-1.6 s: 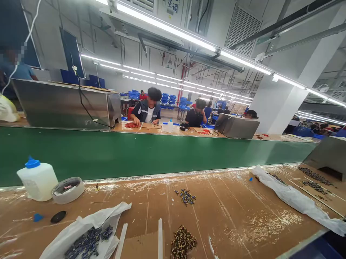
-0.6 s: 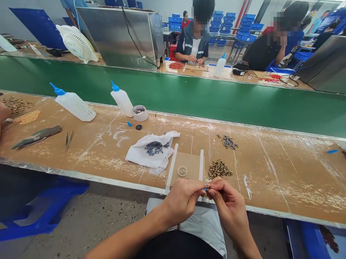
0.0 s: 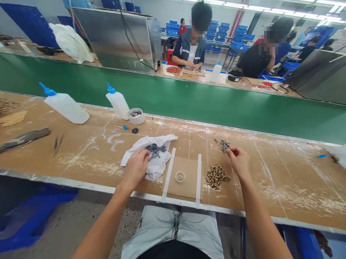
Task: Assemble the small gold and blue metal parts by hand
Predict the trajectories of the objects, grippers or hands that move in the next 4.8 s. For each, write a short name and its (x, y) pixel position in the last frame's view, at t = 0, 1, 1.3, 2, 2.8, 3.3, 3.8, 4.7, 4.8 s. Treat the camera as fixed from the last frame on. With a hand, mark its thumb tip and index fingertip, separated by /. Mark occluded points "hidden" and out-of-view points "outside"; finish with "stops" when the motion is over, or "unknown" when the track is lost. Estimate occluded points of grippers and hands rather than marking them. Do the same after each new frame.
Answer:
small blue metal part: hidden (158, 167) (168, 183) (178, 189) (181, 189) (180, 189) (179, 189) (181, 190) (184, 191)
left hand: (150, 157)/(152, 157) (159, 171)/(160, 167) (167, 185)/(171, 184) (179, 191)/(180, 191) (182, 191)/(183, 192) (181, 192)/(182, 192) (180, 190)/(180, 191) (180, 191)/(183, 190) (183, 192)/(186, 191)
right hand: (227, 148)/(228, 152) (196, 190)/(196, 183) (187, 183)/(184, 184) (189, 173)/(187, 176) (192, 185)/(190, 185) (193, 181)/(191, 180) (222, 186)/(220, 184) (224, 190)/(224, 185) (225, 190)/(223, 186)

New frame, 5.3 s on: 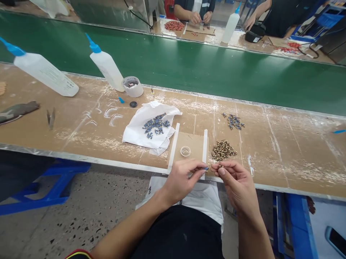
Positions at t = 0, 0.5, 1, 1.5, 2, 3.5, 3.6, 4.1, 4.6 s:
small blue metal part: (207, 168) (204, 168) (202, 171) (201, 177) (200, 180) (210, 188) (210, 190) (209, 193) (203, 189)
small gold metal part: (218, 168) (210, 168) (206, 170) (204, 177) (203, 180) (214, 190) (214, 193) (211, 194) (206, 193)
left hand: (205, 171)/(209, 170) (203, 170)/(204, 172) (201, 170)/(204, 173) (196, 174)/(197, 182) (195, 177)/(197, 184) (208, 190)/(208, 195) (209, 190)/(207, 197) (205, 189)/(204, 201) (206, 190)/(198, 203)
right hand: (219, 169)/(220, 165) (213, 169)/(213, 165) (208, 173)/(209, 173) (206, 179)/(210, 186) (203, 186)/(201, 179) (213, 193)/(214, 194) (213, 194)/(216, 199) (210, 195)/(218, 206) (211, 195)/(207, 187)

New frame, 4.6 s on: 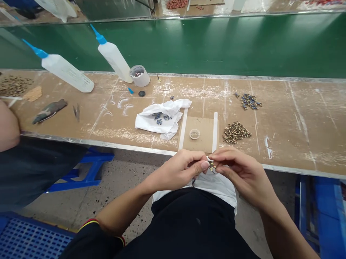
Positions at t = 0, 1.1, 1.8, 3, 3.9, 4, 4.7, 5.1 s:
small blue metal part: (209, 163) (216, 165) (214, 166) (244, 109) hidden hidden hidden hidden
small gold metal part: (212, 166) (219, 166) (217, 167) (245, 109) hidden hidden hidden hidden
small blue metal part: hidden hidden hidden hidden (158, 118) (163, 129) (170, 141) (170, 138)
left hand: (212, 163)/(204, 176) (212, 163)/(210, 173) (210, 165)/(208, 174) (162, 119)/(164, 118) (161, 118)/(158, 120) (164, 125)/(161, 128) (171, 139)/(173, 141) (171, 139)/(171, 141)
right hand: (217, 169)/(214, 161) (220, 168)/(223, 174) (217, 170)/(216, 168) (247, 106)/(247, 108) (237, 138)/(236, 135) (215, 140)/(215, 137) (190, 134)/(188, 135) (196, 133)/(195, 136)

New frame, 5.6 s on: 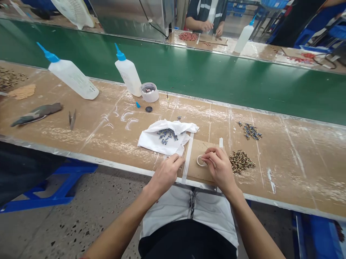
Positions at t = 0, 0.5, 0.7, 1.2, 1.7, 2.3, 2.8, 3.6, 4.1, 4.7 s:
thin wooden toothpick: (201, 158) (203, 157) (204, 156) (206, 155) (211, 169) (207, 170) (212, 162) hidden hidden hidden
small blue metal part: (183, 158) (189, 160) (190, 159) (199, 168) (201, 171) (201, 171) (201, 170) (201, 169) (216, 179) (220, 183)
small gold metal part: hidden hidden hidden hidden hidden hidden hidden (241, 169) (240, 177) (223, 182)
left hand: (176, 163)/(185, 163) (186, 161)/(190, 163) (189, 163)/(189, 160) (199, 170)/(199, 168) (201, 172)/(203, 172) (202, 173)/(202, 172) (201, 173)/(203, 172) (201, 171)/(203, 171) (216, 180)/(221, 179) (219, 183)/(221, 185)
right hand: (205, 157)/(202, 160) (204, 156)/(201, 159) (201, 154)/(200, 156) (208, 156)/(207, 158) (220, 168)/(217, 168) (214, 170)/(211, 169) (218, 163)/(217, 163) (243, 170)/(241, 169) (242, 180)/(240, 176) (226, 186)/(225, 183)

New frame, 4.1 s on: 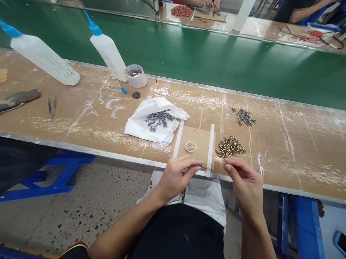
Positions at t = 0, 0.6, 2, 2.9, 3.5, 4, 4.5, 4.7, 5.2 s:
small blue metal part: (200, 165) (204, 169) (202, 175) (213, 181) (209, 187) (204, 181) (207, 183) (207, 185) (204, 192)
small gold metal part: (225, 163) (207, 168) (206, 176) (216, 182) (212, 187) (208, 182) (209, 184) (210, 185) (206, 192)
left hand: (199, 167)/(205, 165) (203, 169)/(205, 171) (198, 172)/(199, 177) (211, 181)/(209, 188) (201, 179)/(201, 190) (208, 181)/(202, 195) (208, 186)/(204, 193) (204, 186)/(200, 198) (197, 191)/(192, 205)
right hand: (227, 166)/(226, 162) (210, 172)/(209, 169) (212, 178)/(209, 168) (217, 185)/(218, 186) (212, 187)/(219, 196) (212, 185)/(207, 181) (211, 185)/(212, 184) (210, 187)/(211, 191) (207, 193)/(213, 201)

